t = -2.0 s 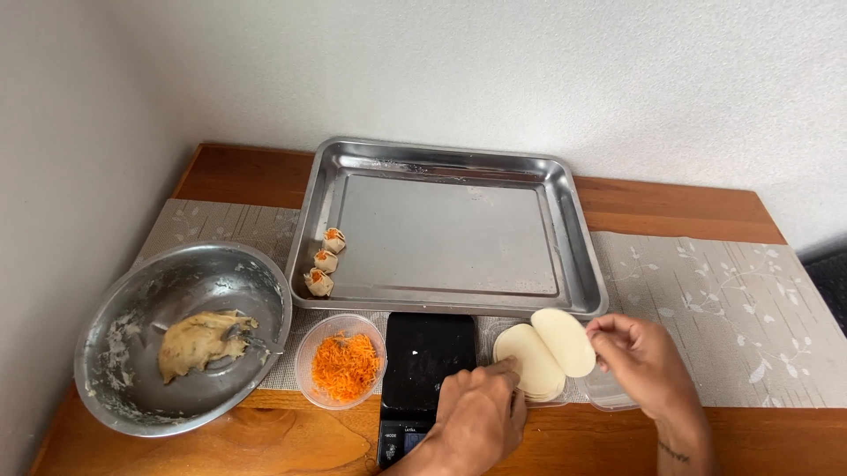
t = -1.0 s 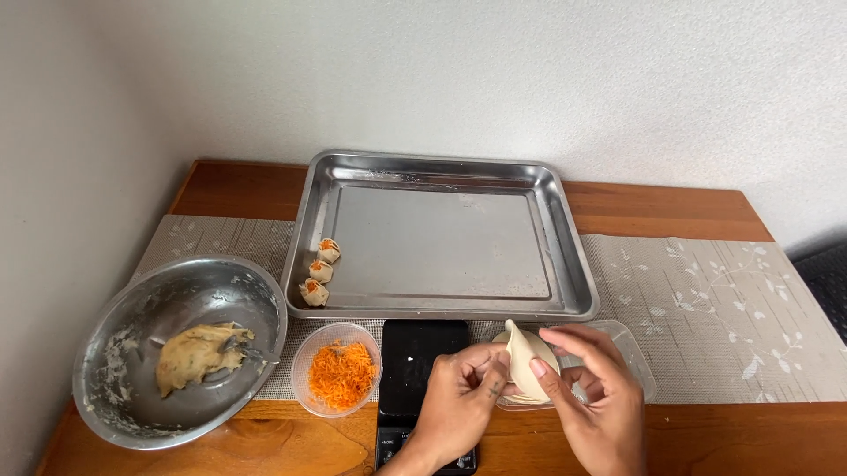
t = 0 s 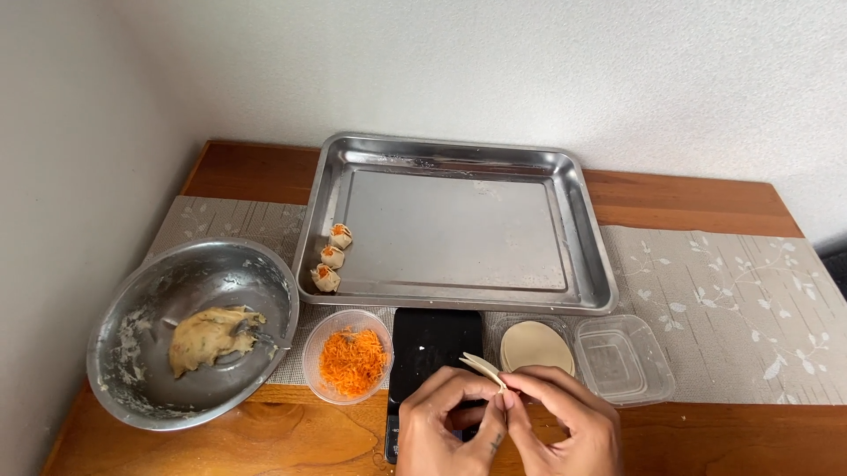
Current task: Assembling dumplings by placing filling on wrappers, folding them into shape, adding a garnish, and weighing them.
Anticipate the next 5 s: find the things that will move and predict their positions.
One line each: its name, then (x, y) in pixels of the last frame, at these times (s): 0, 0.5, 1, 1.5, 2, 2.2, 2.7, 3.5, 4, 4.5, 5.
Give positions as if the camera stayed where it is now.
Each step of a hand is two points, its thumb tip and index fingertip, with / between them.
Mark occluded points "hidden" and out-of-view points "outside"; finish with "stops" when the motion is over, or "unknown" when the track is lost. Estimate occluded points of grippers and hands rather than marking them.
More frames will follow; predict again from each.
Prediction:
round dumpling wrapper: (482, 370) (495, 366) (483, 369) (493, 387) (484, 388) (485, 387) (474, 403) (498, 399) (485, 378) (480, 367) (437, 348)
round dumpling wrapper: (486, 365) (501, 361) (490, 365) (501, 377) (512, 379) (515, 370) (535, 377) (615, 371) (518, 356) stops
left hand: (504, 393)/(509, 401) (503, 402)/(505, 398) (494, 401)/(501, 402) (490, 405)/(489, 391) (485, 406)/(482, 409) (492, 413)/(488, 413) (461, 410)/(457, 377) (500, 376)/(494, 363) (483, 371)/(477, 326) (451, 408)/(448, 399) (380, 435)/(383, 448)
right hand: (508, 389)/(499, 374) (517, 387)/(507, 388) (498, 396)/(498, 383) (518, 406)/(509, 398) (536, 393)/(530, 384) (544, 389)/(532, 366) (532, 390)/(536, 352) (625, 377)/(625, 354) (566, 375)/(570, 341) (500, 351)/(491, 346) (425, 384)/(423, 367)

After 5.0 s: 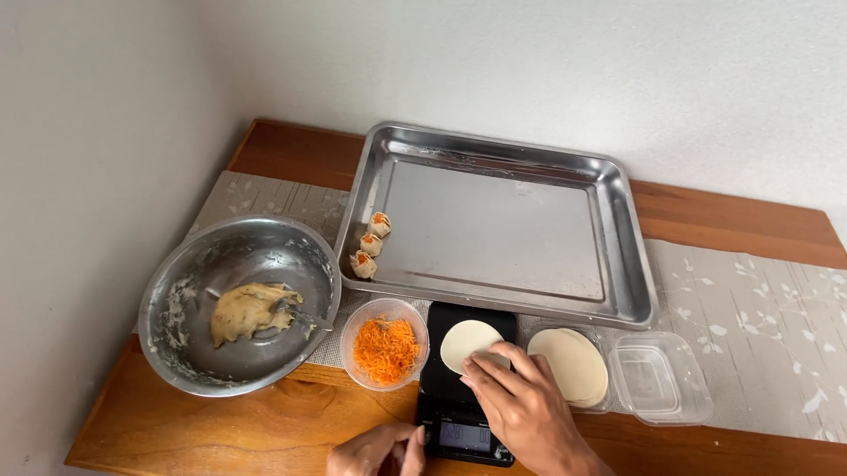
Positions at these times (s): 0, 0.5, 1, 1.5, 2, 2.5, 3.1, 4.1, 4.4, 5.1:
metal spoon: (307, 319) (307, 319) (262, 301) (280, 301) (274, 308) (301, 312) (307, 302) (508, 352) (502, 353) (548, 327)
left hand: (424, 427)/(424, 440) (355, 413)/(359, 416) (248, 377)/(199, 372) (255, 371)/(203, 374) (264, 375)/(231, 378) (280, 384)/(245, 378) (255, 393)/(218, 382) (471, 386)/(478, 348) (475, 386)/(479, 348) (448, 369)/(458, 347)
right hand: (467, 381)/(466, 364) (449, 384)/(455, 355) (293, 302)/(293, 318) (304, 286)/(299, 294) (286, 278)/(294, 290) (309, 293)/(318, 296) (335, 277)/(347, 274) (531, 357)/(520, 352) (524, 360)/(515, 354) (565, 346)/(563, 331)

